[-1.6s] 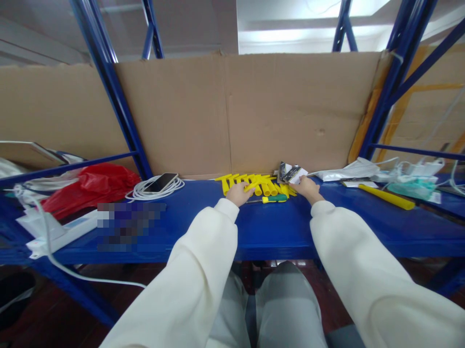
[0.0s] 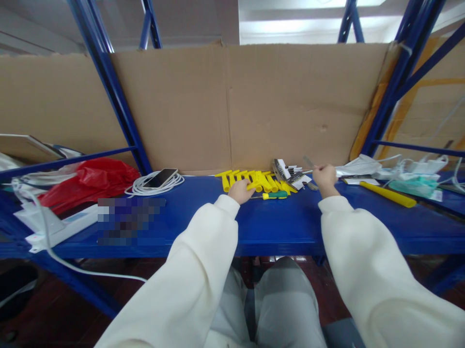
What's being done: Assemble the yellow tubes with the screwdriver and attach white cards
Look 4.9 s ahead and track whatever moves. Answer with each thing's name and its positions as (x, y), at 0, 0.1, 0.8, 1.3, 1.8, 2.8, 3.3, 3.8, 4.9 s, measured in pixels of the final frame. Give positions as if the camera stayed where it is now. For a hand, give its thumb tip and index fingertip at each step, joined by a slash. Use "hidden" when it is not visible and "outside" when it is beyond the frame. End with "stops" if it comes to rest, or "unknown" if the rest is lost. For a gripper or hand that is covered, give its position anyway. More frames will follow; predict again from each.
metal scraper blade: (310, 162) (297, 160) (264, 179) (264, 178) (265, 178) (265, 181) (264, 182) stops
left hand: (254, 188)/(252, 184) (255, 189)/(254, 184) (259, 188)/(255, 186) (257, 186)/(253, 184) (258, 186)/(255, 183) (257, 187)/(263, 181) stops
right hand: (313, 168)/(313, 169) (302, 165)/(301, 167) (269, 183)/(272, 186) (263, 184)/(271, 187) (268, 185)/(270, 188) (272, 181)/(271, 183) (287, 184)/(290, 188) (282, 189)/(286, 188) (278, 176)/(282, 168)

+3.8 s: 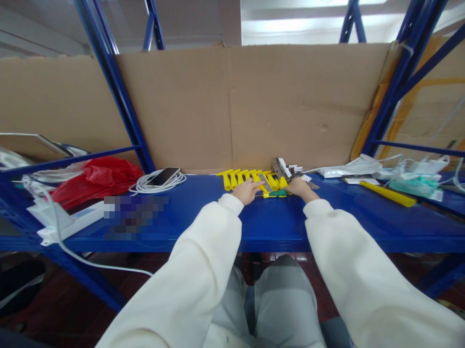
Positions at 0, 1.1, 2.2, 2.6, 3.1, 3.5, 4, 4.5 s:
yellow clamp plate: (284, 183) (282, 176) (265, 184) stops
right hand: (282, 188)/(287, 187) (278, 175)/(282, 168) (261, 182)/(268, 185) (260, 182)/(269, 185) (263, 183)/(271, 180) (284, 172)/(282, 172) (303, 184)/(307, 182) (291, 186)/(299, 182)

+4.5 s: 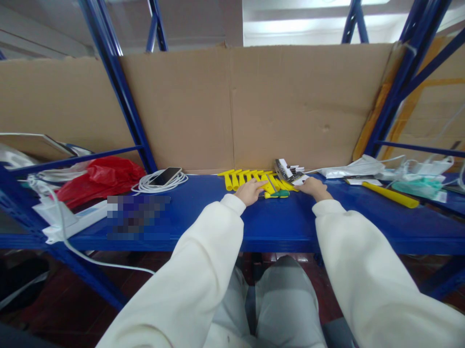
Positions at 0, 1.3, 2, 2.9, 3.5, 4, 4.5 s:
yellow clamp plate: (268, 185) (268, 186) (271, 189) (275, 193) (275, 194) (275, 191) (272, 185)
small white card: (304, 179) hidden (325, 186) stops
left hand: (262, 188)/(267, 182) (261, 189)/(267, 183) (264, 192)/(269, 186) (268, 195)/(274, 191) (269, 196)/(274, 191) (268, 193)/(274, 189) (264, 189)/(268, 177)
right hand: (293, 186)/(300, 183) (306, 180)/(306, 181) (303, 186)/(300, 186) (274, 181)/(274, 184) (274, 184)/(273, 186) (273, 178)/(274, 174) (268, 187)/(266, 178)

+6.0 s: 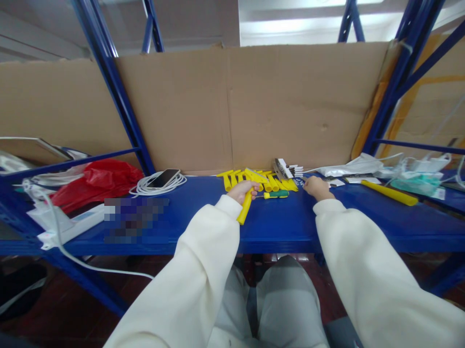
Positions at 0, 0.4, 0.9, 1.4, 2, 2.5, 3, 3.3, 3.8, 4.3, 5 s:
green and yellow screwdriver: (274, 194) (274, 194) (274, 194) (274, 194) (274, 194) (274, 194) (274, 194) (274, 194) (273, 194) (278, 180) (282, 168)
right hand: (306, 186)/(304, 186) (307, 185)/(304, 183) (306, 187)/(303, 183) (299, 186)/(295, 184) (278, 183)/(271, 183) (270, 180)/(269, 179) (265, 182)/(270, 179) (265, 179)/(271, 174) (274, 193)/(275, 189) (278, 179)/(281, 177) (289, 162)/(291, 162)

